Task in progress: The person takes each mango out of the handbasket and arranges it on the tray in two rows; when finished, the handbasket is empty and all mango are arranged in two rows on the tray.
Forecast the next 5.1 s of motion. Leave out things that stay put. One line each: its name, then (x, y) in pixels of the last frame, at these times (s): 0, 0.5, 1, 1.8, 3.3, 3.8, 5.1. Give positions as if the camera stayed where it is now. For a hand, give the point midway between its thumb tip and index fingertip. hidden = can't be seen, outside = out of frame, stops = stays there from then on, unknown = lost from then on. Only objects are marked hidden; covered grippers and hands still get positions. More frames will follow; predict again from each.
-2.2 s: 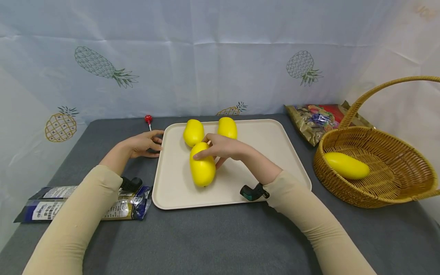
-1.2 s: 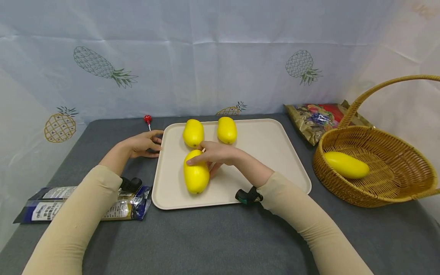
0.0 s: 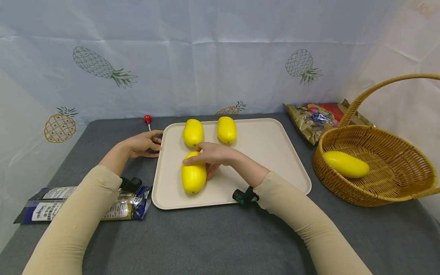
right hand: (188, 162) (189, 160) (195, 154) (226, 117) (347, 91) (353, 110) (342, 152)

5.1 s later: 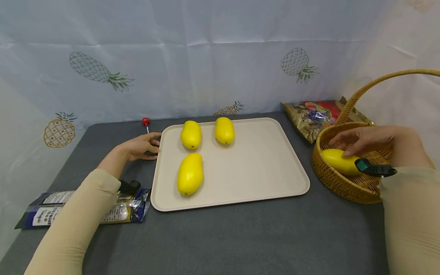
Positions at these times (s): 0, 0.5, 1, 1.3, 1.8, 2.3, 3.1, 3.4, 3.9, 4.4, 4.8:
yellow mango: (343, 162) (343, 162) (343, 162) (343, 162) (344, 161) (342, 153) (344, 150) (344, 141) (329, 128) (293, 129) (268, 136)
right hand: (340, 150) (340, 152) (350, 142) (350, 153) (352, 158) (349, 149) (351, 137) (351, 127) (338, 112) (299, 112) (270, 120)

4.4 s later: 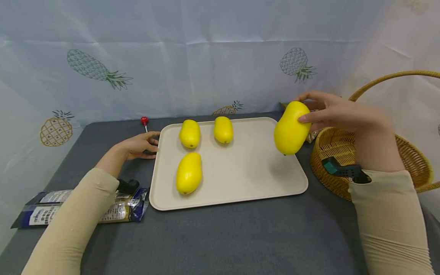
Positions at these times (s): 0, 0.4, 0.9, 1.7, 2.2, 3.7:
yellow mango: (292, 128) (267, 135) (249, 144) (235, 157) (233, 164) hidden
right hand: (298, 112) (269, 119) (249, 127) (233, 142) (230, 148) unknown

